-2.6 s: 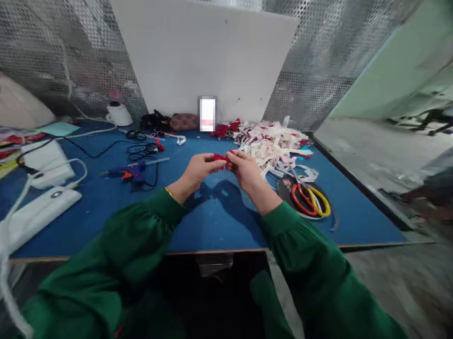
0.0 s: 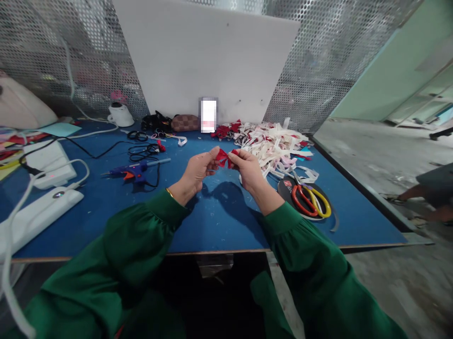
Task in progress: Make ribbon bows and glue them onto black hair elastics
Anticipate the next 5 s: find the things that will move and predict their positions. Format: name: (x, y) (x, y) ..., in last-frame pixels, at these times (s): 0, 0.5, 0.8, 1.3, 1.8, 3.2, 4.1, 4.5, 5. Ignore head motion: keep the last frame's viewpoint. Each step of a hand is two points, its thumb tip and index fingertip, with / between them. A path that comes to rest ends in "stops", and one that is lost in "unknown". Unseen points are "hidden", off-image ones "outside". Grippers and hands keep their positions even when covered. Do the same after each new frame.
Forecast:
left hand: (222, 150)/(217, 159) (230, 163)/(222, 167) (230, 168)/(225, 172) (230, 160)/(225, 163) (223, 156)/(218, 160) (226, 159)/(220, 166) (222, 151)/(217, 159) (222, 152)/(216, 162) (225, 159)/(222, 162)
right hand: (227, 153)/(231, 160) (228, 156)/(230, 158) (227, 159)/(230, 160) (225, 157)/(226, 160) (219, 159)/(224, 165) (224, 155)/(226, 161) (227, 155)/(230, 159) (228, 154)/(231, 159) (239, 142)/(234, 154)

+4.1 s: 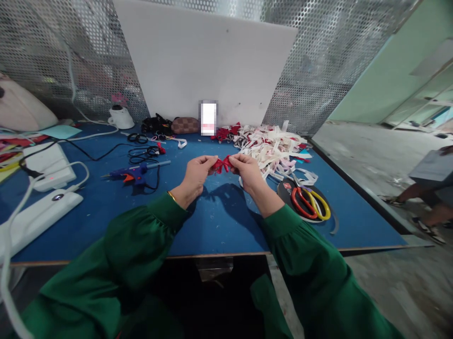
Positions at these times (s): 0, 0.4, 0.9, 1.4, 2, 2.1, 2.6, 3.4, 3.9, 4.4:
red ribbon bow: (222, 165) (223, 164) (220, 159) (223, 163) (223, 165) (223, 162) (221, 166) (232, 140) hidden hidden
left hand: (223, 154)/(217, 162) (223, 154)/(217, 164) (226, 161)/(223, 165) (230, 166)/(229, 169) (226, 173)/(226, 179) (229, 170)/(228, 175) (225, 161)/(222, 168) (210, 158)/(216, 166) (219, 163)/(221, 169) (223, 167)/(224, 171)
right hand: (227, 157)/(230, 162) (228, 157)/(231, 161) (240, 145)/(234, 156) (228, 156)/(230, 162) (222, 162)/(228, 168) (224, 160)/(227, 165) (224, 160)/(227, 164) (233, 144)/(235, 148) unknown

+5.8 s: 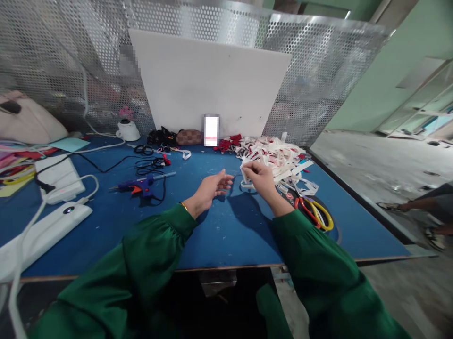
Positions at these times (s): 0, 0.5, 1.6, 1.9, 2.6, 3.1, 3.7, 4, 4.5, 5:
white ribbon strip: (244, 173) (229, 175) (230, 179) (231, 176) (237, 180) (234, 179) (229, 178) (238, 181) (226, 170) (222, 165)
left hand: (228, 172)/(232, 180) (230, 174)/(227, 176) (230, 173)/(230, 177) (232, 172)/(232, 176) (241, 187)/(239, 190) (236, 178)/(238, 179) (237, 173)/(236, 173) (243, 182)/(245, 183) (231, 166)/(232, 163) (223, 162)/(221, 151)
right hand: (245, 169)/(242, 171) (236, 175)/(234, 169) (238, 173)/(235, 162) (236, 172)/(232, 170) (243, 169)/(244, 177) (237, 173)/(235, 177) (226, 184)/(224, 172) (230, 183)/(228, 186) (231, 176)/(229, 178) (231, 180)/(229, 171)

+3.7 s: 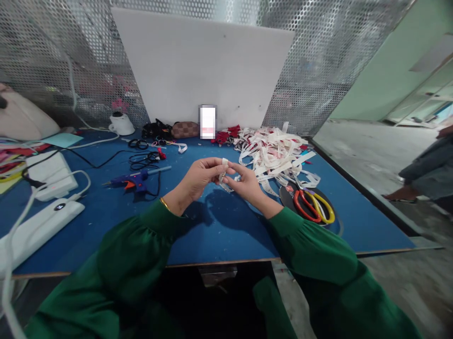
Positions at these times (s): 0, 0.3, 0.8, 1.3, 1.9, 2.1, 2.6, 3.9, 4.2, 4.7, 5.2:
white ribbon strip: (224, 171) (233, 174) (221, 163) (216, 158) (224, 175) (231, 176) (234, 177) (230, 169) (230, 169) (233, 170) (219, 157)
left hand: (232, 166)/(231, 166) (238, 175)/(241, 177) (225, 159)/(226, 155) (217, 154)/(215, 143) (227, 165)/(226, 155) (231, 173)/(232, 163) (236, 179)/(240, 169) (233, 174)/(239, 163) (233, 174)/(239, 162) (234, 175)/(241, 164) (223, 159)/(222, 146)
right hand: (222, 178)/(220, 166) (225, 176)/(224, 180) (227, 169)/(224, 172) (226, 173)/(224, 164) (229, 176)/(220, 178) (234, 169)/(226, 172) (233, 167)/(233, 170) (237, 166)/(238, 156) (232, 168)/(231, 166) (235, 165)/(232, 168) (224, 174)/(225, 174)

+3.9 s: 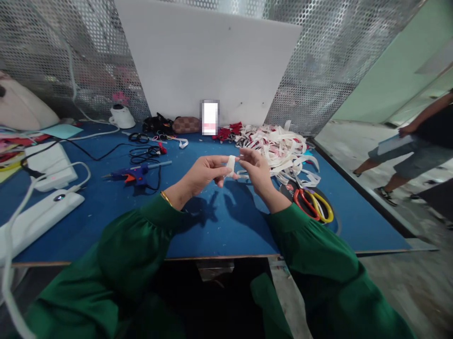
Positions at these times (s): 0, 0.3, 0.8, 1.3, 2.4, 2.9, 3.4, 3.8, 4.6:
white ribbon strip: (231, 166) (231, 166) (234, 167) (220, 153) (229, 163) (230, 166) (236, 169) stops
left hand: (233, 170)/(240, 159) (234, 171)/(240, 159) (235, 171)/(242, 160) (224, 155)/(224, 142) (228, 170)/(235, 160) (231, 174)/(238, 166) (233, 179)/(242, 177) stops
right hand: (237, 162)/(239, 153) (233, 164)/(231, 162) (236, 162)/(232, 164) (225, 170)/(225, 170) (233, 165)/(233, 168) (230, 167)/(234, 170) (231, 173)/(231, 167) stops

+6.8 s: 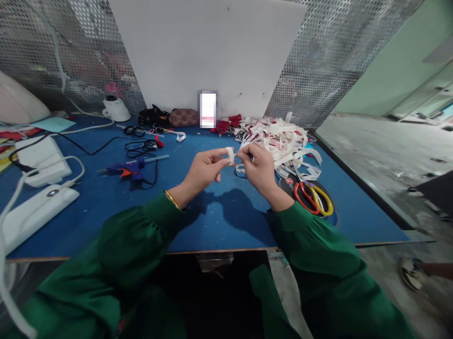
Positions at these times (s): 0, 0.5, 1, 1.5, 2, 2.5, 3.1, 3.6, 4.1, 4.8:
white ribbon strip: (231, 156) (231, 158) (229, 155) (230, 154) (226, 158) (228, 161) (232, 163) (229, 158) (241, 153) (225, 147)
left hand: (232, 160)/(235, 149) (232, 164)/(238, 159) (229, 164)/(236, 158) (225, 158)/(235, 157) (223, 160)/(233, 154) (225, 164)/(235, 158) (229, 168)/(240, 158) (230, 159)/(235, 152) (223, 157)/(225, 153) (197, 142)/(195, 137)
right hand: (241, 154)/(241, 160) (234, 158)/(233, 167) (230, 160)/(224, 162) (231, 160)/(226, 161) (234, 157)/(231, 156) (228, 163)/(226, 160) (230, 164)/(230, 160) (239, 149)/(236, 155) (245, 146)/(248, 153) (252, 141)/(248, 143)

